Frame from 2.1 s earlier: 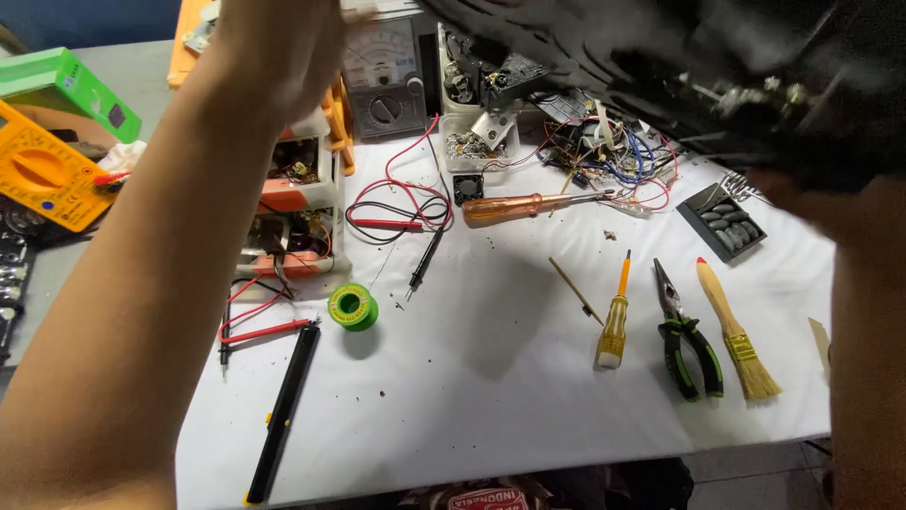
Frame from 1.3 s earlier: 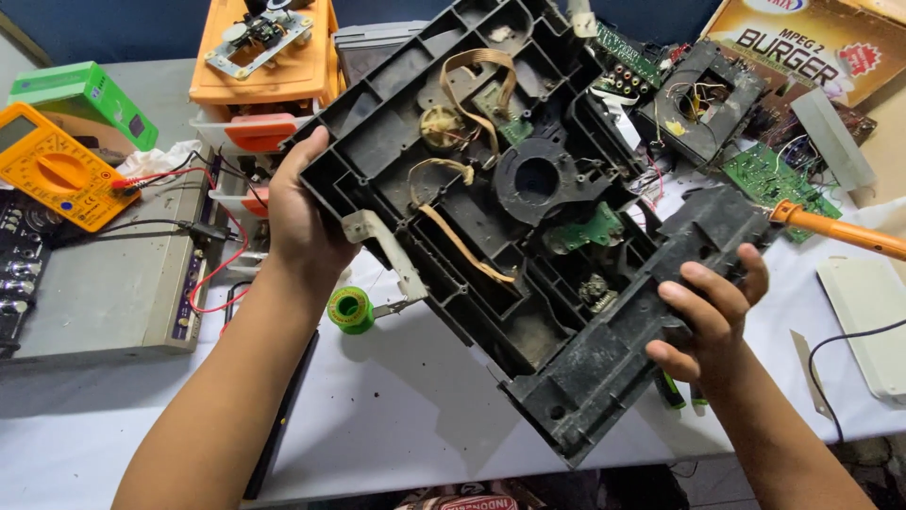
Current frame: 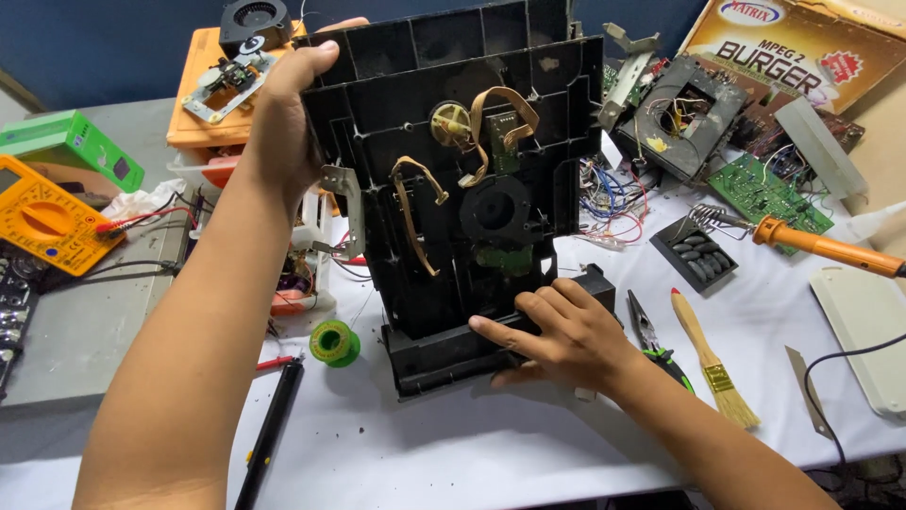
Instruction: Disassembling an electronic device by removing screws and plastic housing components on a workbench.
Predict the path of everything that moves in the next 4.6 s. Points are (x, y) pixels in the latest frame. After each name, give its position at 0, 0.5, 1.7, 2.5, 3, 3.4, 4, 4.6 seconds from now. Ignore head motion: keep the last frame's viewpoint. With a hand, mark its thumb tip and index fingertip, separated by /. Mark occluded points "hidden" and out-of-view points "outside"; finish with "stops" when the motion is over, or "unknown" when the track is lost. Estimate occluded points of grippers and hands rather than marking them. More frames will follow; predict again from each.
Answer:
black plastic disc drive chassis: (467, 205) (508, 213) (510, 303) stops
left hand: (333, 55)/(369, 25) (322, 136)/(355, 107) (369, 404)/(356, 354) (311, 405)/(336, 377) (322, 282)/(358, 320) (354, 270)/(352, 191) (357, 294)/(372, 231) (429, 325)/(452, 268)
right hand: (490, 385)/(474, 322) (654, 329)/(594, 302) (668, 254)/(601, 273) (665, 234)/(586, 234) (554, 228)/(593, 228) (630, 240)/(630, 200) (671, 291)/(692, 251) (687, 367)/(710, 285)

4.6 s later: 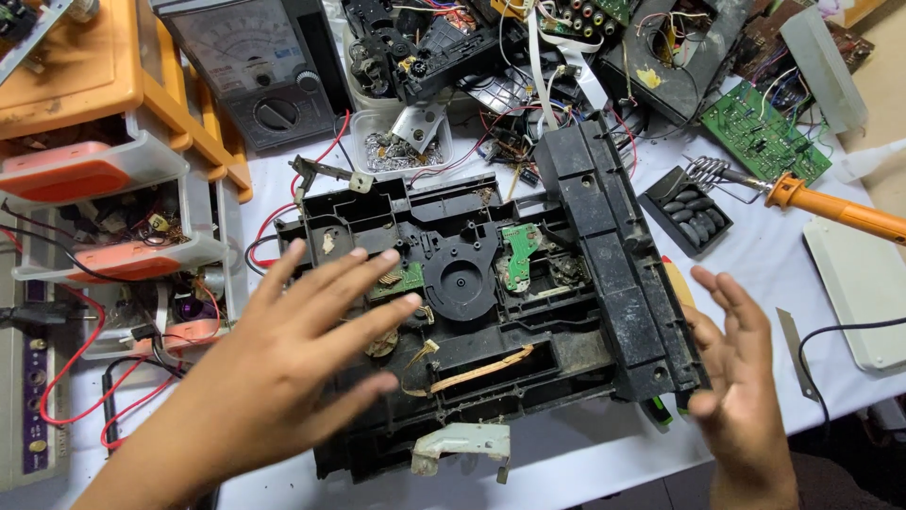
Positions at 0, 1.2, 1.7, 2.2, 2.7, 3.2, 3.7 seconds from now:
left hand: (385, 380)/(409, 306) (400, 470)/(427, 411) (372, 469)/(413, 419) (557, 320)/(515, 230) (578, 236)/(566, 206) (561, 234)/(549, 193) (558, 232)/(542, 195)
right hand: (717, 408)/(729, 279) (606, 389)/(682, 304) (589, 394)/(667, 309) (592, 396)/(676, 310) (581, 445)/(699, 302) (571, 243)/(542, 244) (561, 202)/(539, 194)

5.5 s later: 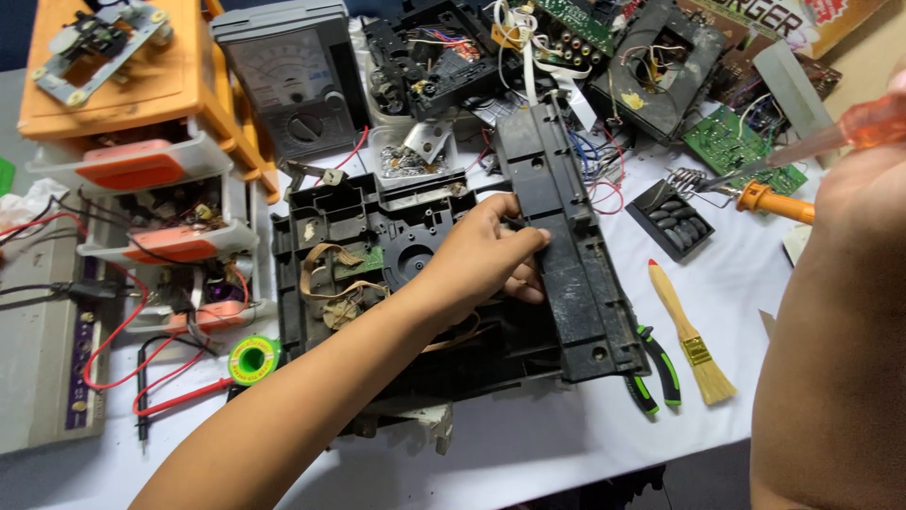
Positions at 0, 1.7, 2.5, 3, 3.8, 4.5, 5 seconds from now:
large screwdriver with translucent orange handle: (842, 133) (709, 33) (611, 66) (594, 68) (609, 68) (601, 63) (607, 58)
left hand: (548, 233)/(541, 226) (428, 133)/(451, 131) (545, 215)/(541, 135) (558, 250)/(536, 142) (557, 249)/(541, 151) (558, 249)/(540, 152) (557, 247)/(536, 159)

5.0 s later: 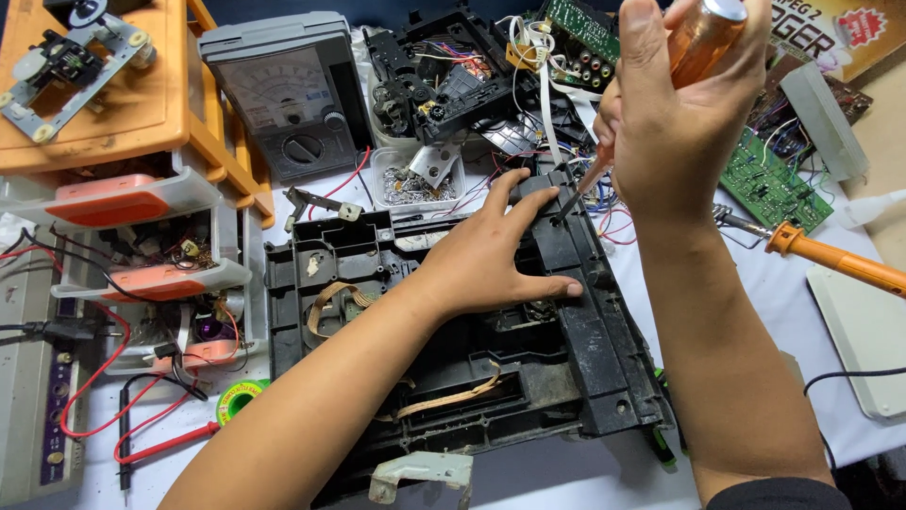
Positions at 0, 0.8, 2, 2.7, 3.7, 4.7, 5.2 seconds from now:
large screwdriver with translucent orange handle: (651, 106) (633, 113) (637, 107) (651, 112) (622, 109) (640, 115) (646, 117)
right hand: outside/(669, 32) (621, 33)/(654, 33) outside (675, 15)/(676, 46) outside outside outside/(660, 38)

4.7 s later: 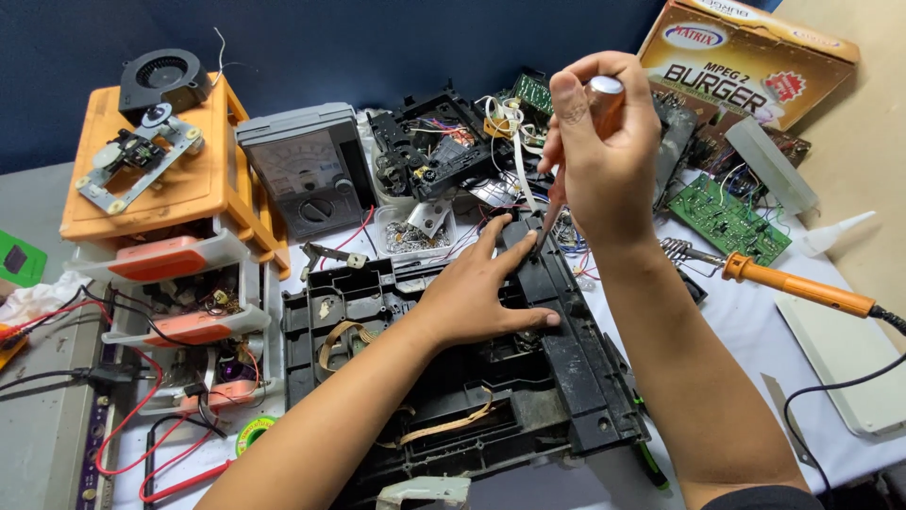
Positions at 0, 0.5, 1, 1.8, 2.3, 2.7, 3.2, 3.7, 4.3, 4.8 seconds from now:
right hand: (564, 79)/(570, 86) (556, 75)/(578, 117) (574, 71)/(582, 109) (596, 60)/(589, 84) (552, 95)/(552, 103) (560, 80)/(569, 109) (558, 93)/(559, 100) (541, 91)/(549, 123) (582, 65)/(575, 95) (553, 88)/(564, 113)

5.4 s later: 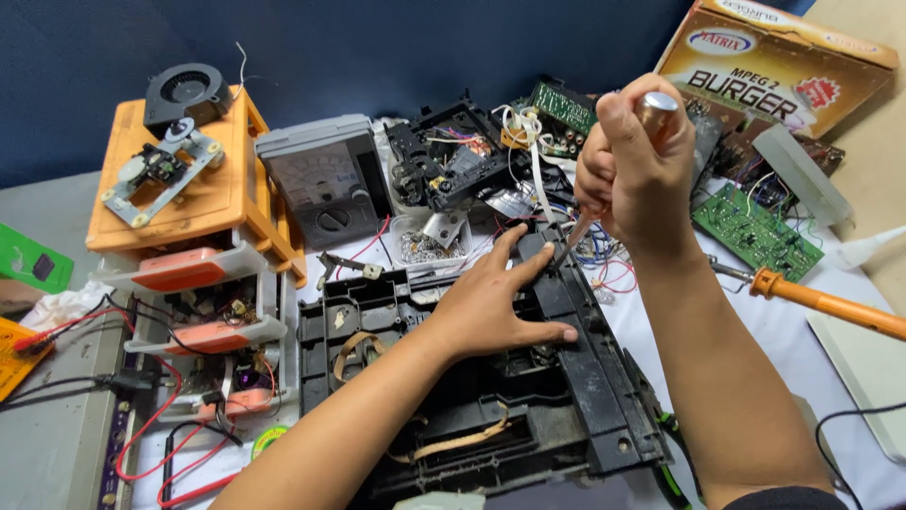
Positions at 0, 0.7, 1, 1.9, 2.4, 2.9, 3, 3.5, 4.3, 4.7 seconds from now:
large screwdriver with translucent orange handle: (604, 188) (600, 190) (593, 198) (587, 190) (569, 197) (600, 190) (600, 194) (605, 197) (590, 197) (599, 198)
right hand: (602, 99)/(617, 132) (591, 99)/(609, 132) (589, 118)/(597, 101) (577, 104)/(572, 99) (563, 142)/(545, 136) (592, 93)/(605, 101) (593, 93)/(607, 109) (598, 103)/(622, 118) (579, 120)/(594, 121) (597, 112)/(606, 105)

